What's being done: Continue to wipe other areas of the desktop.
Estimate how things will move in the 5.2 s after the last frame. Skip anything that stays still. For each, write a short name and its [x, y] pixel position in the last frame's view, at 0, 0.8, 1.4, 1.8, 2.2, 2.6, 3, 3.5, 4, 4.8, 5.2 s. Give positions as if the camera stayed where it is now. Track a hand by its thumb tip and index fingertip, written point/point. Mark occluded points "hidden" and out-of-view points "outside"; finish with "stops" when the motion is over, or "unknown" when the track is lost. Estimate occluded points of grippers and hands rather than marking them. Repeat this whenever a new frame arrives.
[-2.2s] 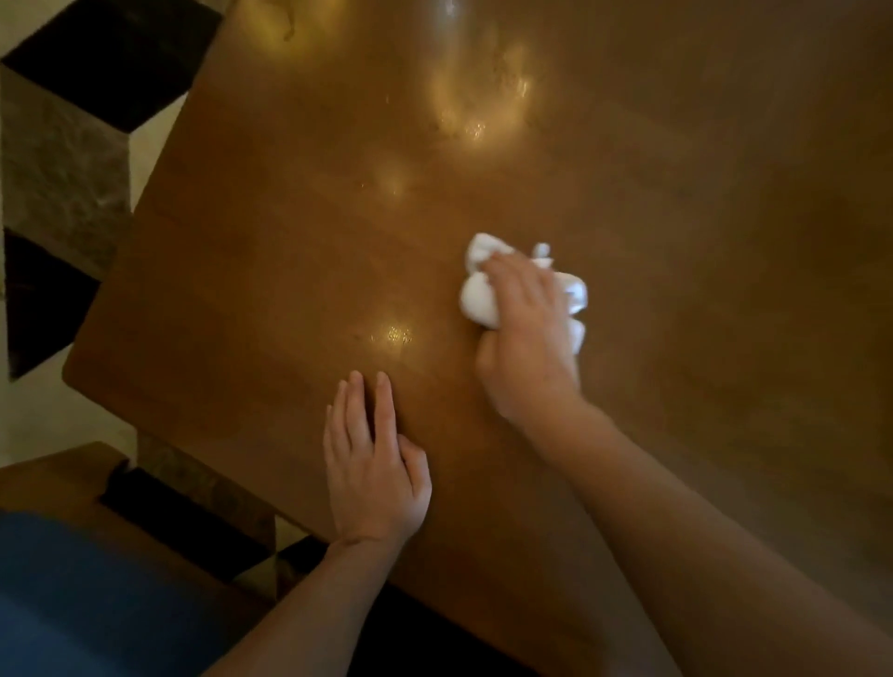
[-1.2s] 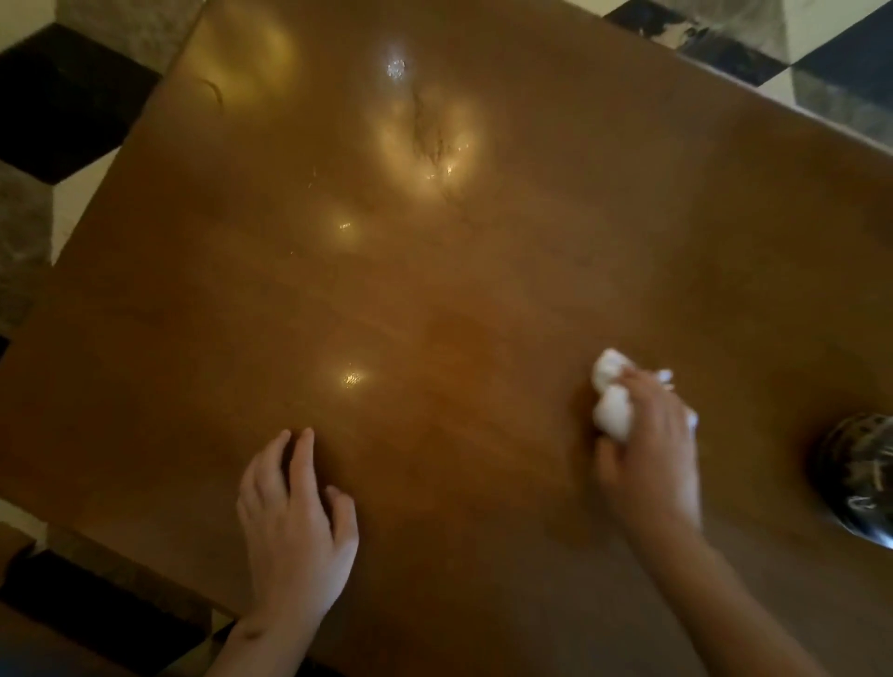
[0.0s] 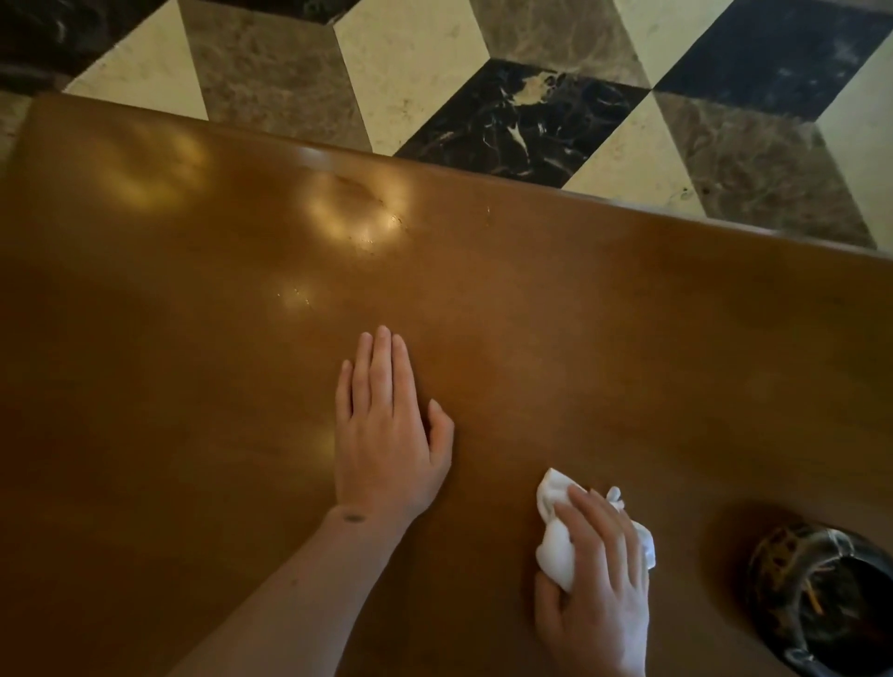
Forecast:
white crumpled wiping cloth: [580, 529] [502, 220] [539, 279] [421, 222] [498, 320] [430, 185] [397, 236] [495, 212] [511, 350] [359, 537] [141, 634]
left hand: [435, 396]/[392, 341] [436, 408]/[397, 347] [436, 407]/[396, 345] [436, 403]/[397, 344] [435, 401]/[394, 339] [436, 404]/[395, 343] [439, 417]/[401, 363] [434, 404]/[394, 345] [428, 403]/[390, 344] outside/[110, 616] outside
right hand: [552, 551]/[562, 503] [469, 234]/[484, 184] [514, 309]/[517, 256] [400, 260]/[387, 210] [500, 360]/[469, 312] [405, 210]/[404, 157] [381, 272]/[369, 227] [472, 238]/[481, 187] [495, 379]/[485, 335] [369, 585]/[336, 521] outside/[112, 627]

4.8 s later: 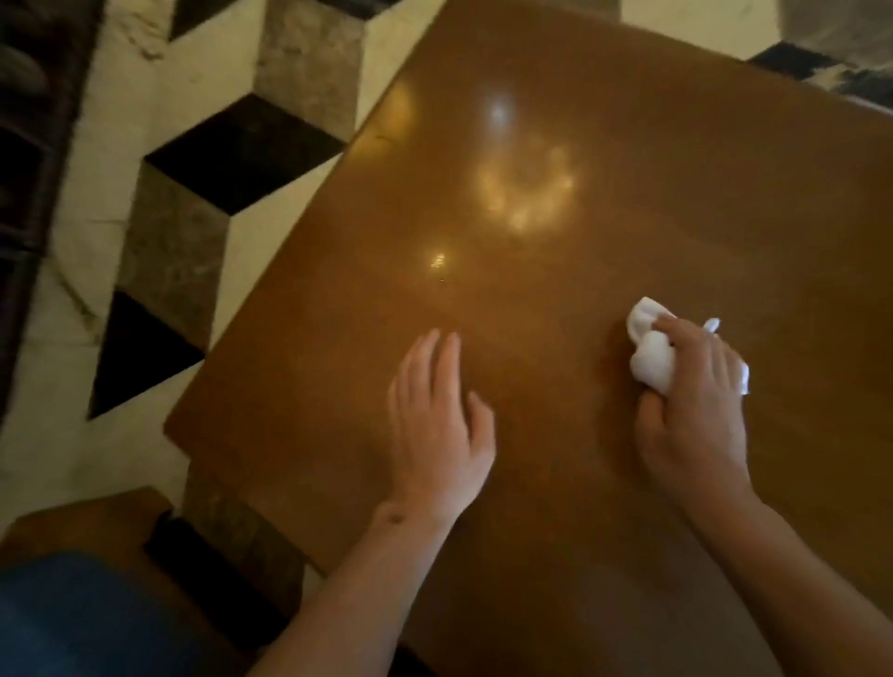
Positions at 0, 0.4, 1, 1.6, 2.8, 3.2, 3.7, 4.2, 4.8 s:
white crumpled wiping cloth: [673, 352] [484, 355] [351, 380] [263, 351] [293, 322] [296, 318] [299, 320] [294, 319] [237, 406]
left hand: [474, 393]/[453, 341] [279, 452]/[241, 419] [213, 487]/[187, 472] [236, 460]/[212, 464] [348, 463]/[336, 403] [347, 462]/[339, 403] [321, 451]/[268, 434] [327, 457]/[262, 460] [327, 463]/[263, 457]
right hand: [659, 399]/[656, 332] [485, 406]/[472, 339] [359, 418]/[343, 361] [275, 382]/[255, 335] [303, 347]/[276, 305] [307, 335]/[275, 316] [311, 339]/[278, 312] [309, 341]/[276, 314] [265, 419]/[226, 414]

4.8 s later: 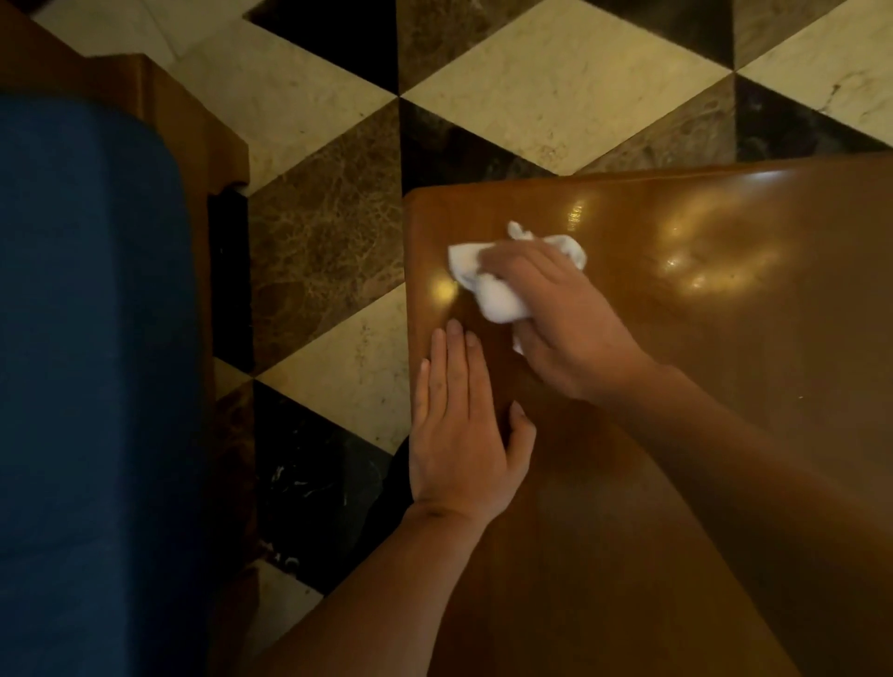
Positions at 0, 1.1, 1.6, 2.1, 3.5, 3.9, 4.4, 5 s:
white crumpled wiping cloth: [508, 276] [551, 276] [555, 309] [529, 304] [675, 558] [672, 559] [874, 489] [749, 431]
left hand: [506, 402]/[462, 332] [505, 397]/[459, 331] [505, 399]/[458, 330] [501, 399]/[454, 330] [676, 363]/[693, 280] [686, 362]/[696, 284] [684, 361]/[695, 286] [675, 350]/[696, 285]
right hand: [519, 319]/[488, 269] [552, 318]/[531, 273] [558, 350]/[532, 309] [535, 341]/[509, 303] [634, 567]/[664, 527] [632, 571]/[662, 527] [826, 501]/[884, 476] [719, 465]/[730, 411]

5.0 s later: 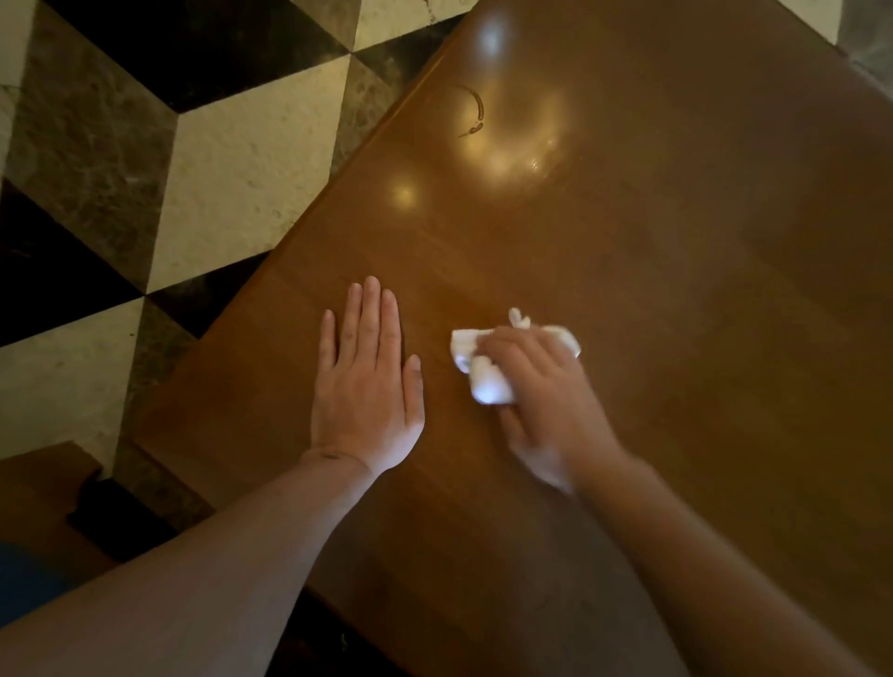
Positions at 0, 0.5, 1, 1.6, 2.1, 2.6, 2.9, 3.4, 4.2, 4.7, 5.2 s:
white crumpled wiping cloth: [504, 357] [472, 391] [541, 155] [474, 348] [474, 350] [487, 313] [561, 115] [477, 196] [573, 71] [540, 227] [463, 217]
left hand: [411, 349]/[383, 290] [411, 350]/[382, 291] [410, 351]/[382, 293] [411, 347]/[382, 296] [398, 243]/[379, 181] [410, 220]/[383, 153] [406, 220]/[384, 154] [398, 218]/[381, 152] [399, 220]/[382, 154] [393, 212]/[383, 152] [391, 215]/[382, 151]
right hand: [510, 399]/[478, 357] [465, 427]/[444, 383] [525, 192]/[524, 138] [456, 376]/[443, 332] [457, 378]/[443, 332] [471, 343]/[467, 293] [538, 139]/[560, 101] [463, 241]/[450, 185] [552, 111]/[572, 64] [526, 267]/[516, 221] [455, 252]/[441, 209]

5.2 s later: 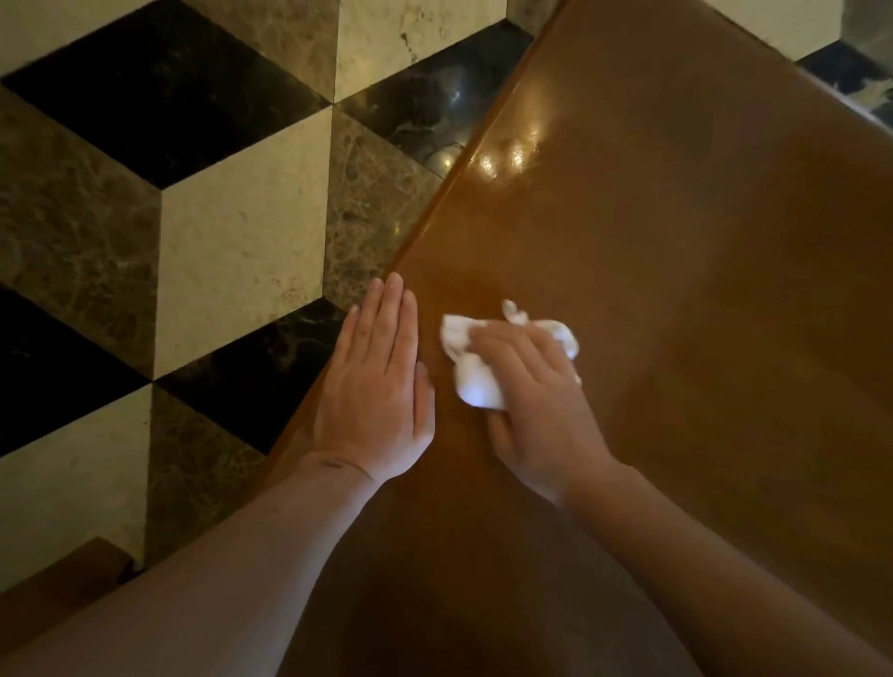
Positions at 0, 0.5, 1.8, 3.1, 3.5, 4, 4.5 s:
white crumpled wiping cloth: [497, 357] [490, 361] [618, 446] outside outside outside outside
left hand: [418, 358]/[400, 290] [418, 358]/[403, 289] [580, 369]/[582, 300] outside outside outside outside
right hand: [493, 398]/[472, 349] [483, 398]/[463, 350] [580, 476]/[591, 424] outside outside outside outside

